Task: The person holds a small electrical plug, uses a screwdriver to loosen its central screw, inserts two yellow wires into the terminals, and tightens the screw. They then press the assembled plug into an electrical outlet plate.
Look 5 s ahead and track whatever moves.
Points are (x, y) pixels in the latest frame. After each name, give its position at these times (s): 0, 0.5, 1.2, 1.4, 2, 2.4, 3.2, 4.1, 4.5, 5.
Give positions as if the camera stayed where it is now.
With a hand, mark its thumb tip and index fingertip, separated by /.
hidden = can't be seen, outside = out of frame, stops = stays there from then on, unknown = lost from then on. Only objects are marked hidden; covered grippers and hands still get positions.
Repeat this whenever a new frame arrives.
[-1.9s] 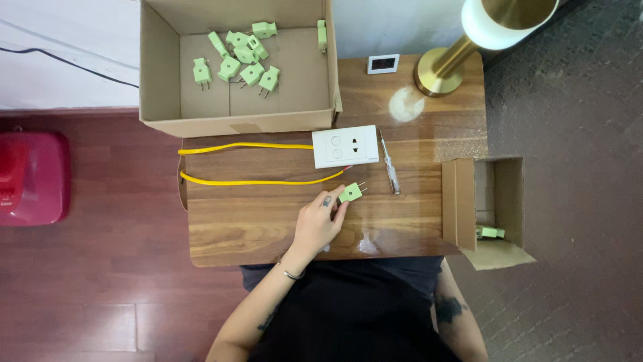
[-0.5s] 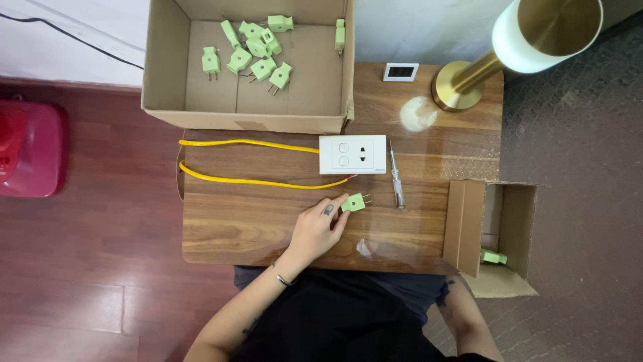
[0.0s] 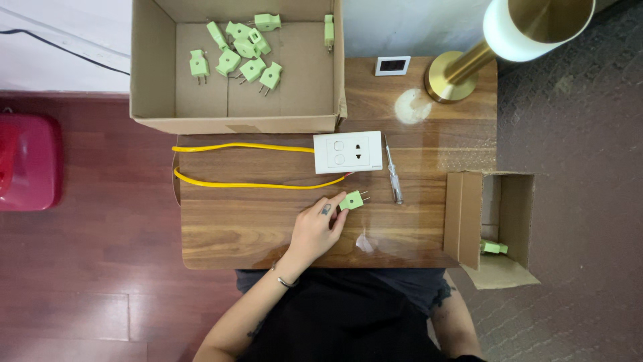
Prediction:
clear-handled screwdriver: (393, 176) (393, 176) (393, 176) (393, 176) (393, 176) (393, 176) (395, 177) (381, 199) (379, 196) (373, 194)

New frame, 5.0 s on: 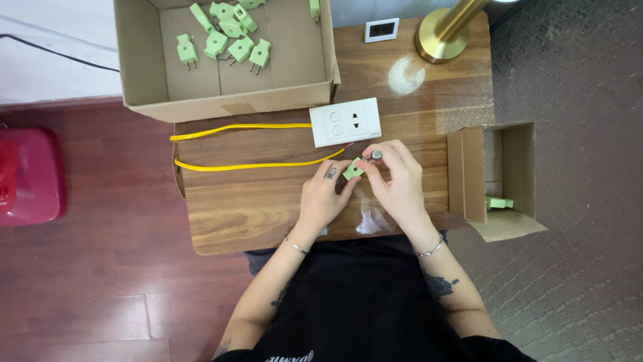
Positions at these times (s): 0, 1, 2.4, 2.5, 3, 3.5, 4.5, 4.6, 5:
clear-handled screwdriver: (374, 156) (363, 175) (366, 166) (371, 172) (366, 163) (366, 165) (369, 166) (373, 170) (366, 164)
right hand: (357, 158)/(365, 155) (352, 187)/(352, 160) (361, 178)/(355, 156) (352, 184)/(362, 166) (362, 173)/(352, 153) (364, 169)/(350, 162) (353, 180)/(360, 158) (353, 177)/(365, 164) (367, 168)/(350, 157)

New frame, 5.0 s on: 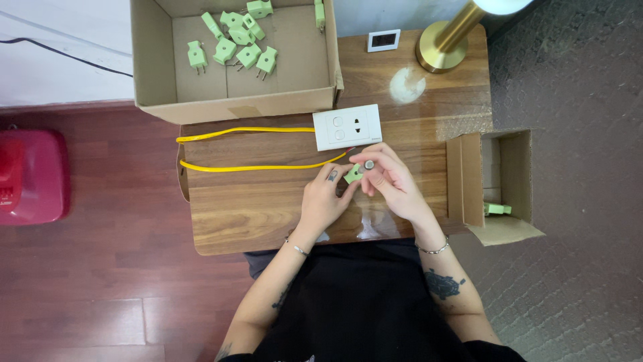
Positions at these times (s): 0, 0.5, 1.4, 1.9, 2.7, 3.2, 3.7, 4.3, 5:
clear-handled screwdriver: (368, 166) (371, 173) (369, 167) (372, 169) (412, 148) (402, 141) stops
left hand: (357, 183)/(353, 169) (358, 184)/(353, 169) (358, 183)/(354, 170) (359, 184)/(353, 169) (359, 183)/(353, 169) (359, 183)/(354, 169) (355, 185)/(352, 163) (355, 185)/(351, 165) (352, 195)/(351, 177)
right hand: (369, 169)/(352, 159) (353, 181)/(366, 170) (356, 173)/(358, 162) (361, 173)/(363, 161) (413, 154)/(421, 155) (407, 156)/(407, 154) (378, 167)/(373, 163) (378, 165)/(373, 159) (359, 189)/(360, 174)

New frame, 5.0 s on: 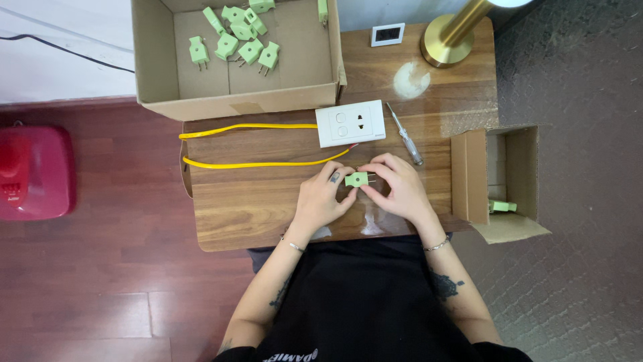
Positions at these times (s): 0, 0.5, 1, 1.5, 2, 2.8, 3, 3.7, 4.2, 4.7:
right hand: (361, 186)/(362, 171) (361, 188)/(360, 171) (361, 189)/(361, 172) (372, 171)/(373, 155) (377, 163)/(370, 156) (375, 166)/(366, 162) (375, 166)/(367, 163) (378, 162)/(369, 157) (375, 164)/(371, 163) (376, 163)/(373, 158)

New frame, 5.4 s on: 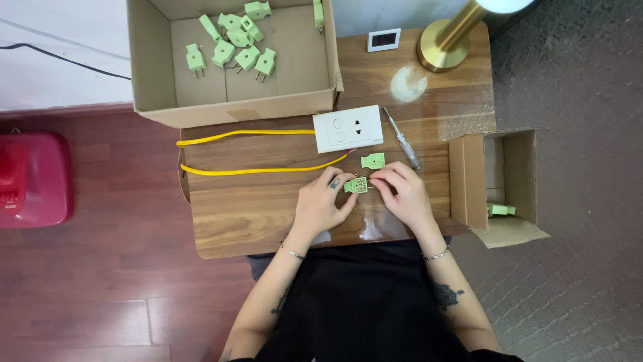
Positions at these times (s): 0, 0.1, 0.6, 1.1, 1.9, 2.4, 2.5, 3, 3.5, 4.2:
right hand: (372, 178)/(371, 178) (370, 180)/(370, 180) (371, 179)/(371, 180) (379, 175)/(380, 176) (369, 188)/(369, 185) (368, 189)/(370, 189) (368, 189)/(370, 189) (377, 181)/(378, 181) (377, 179)/(378, 179) (365, 190)/(366, 178)

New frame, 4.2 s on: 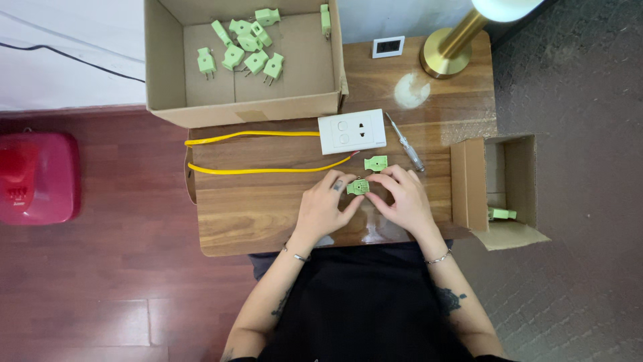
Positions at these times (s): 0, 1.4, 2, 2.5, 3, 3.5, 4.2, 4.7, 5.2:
yellow cable: (271, 171) (266, 186) stops
left hand: (360, 200)/(356, 180) (341, 198)/(338, 196) (341, 193)/(344, 194) (342, 192)/(341, 192) (343, 187)/(344, 186) stops
right hand: (368, 192)/(369, 180) (364, 192)/(367, 179) (364, 192)/(367, 179) (365, 191)/(367, 178) (365, 192)/(367, 178) (370, 189)/(371, 177) (380, 181)/(381, 181) (373, 189)/(373, 189) (374, 189)/(370, 191)

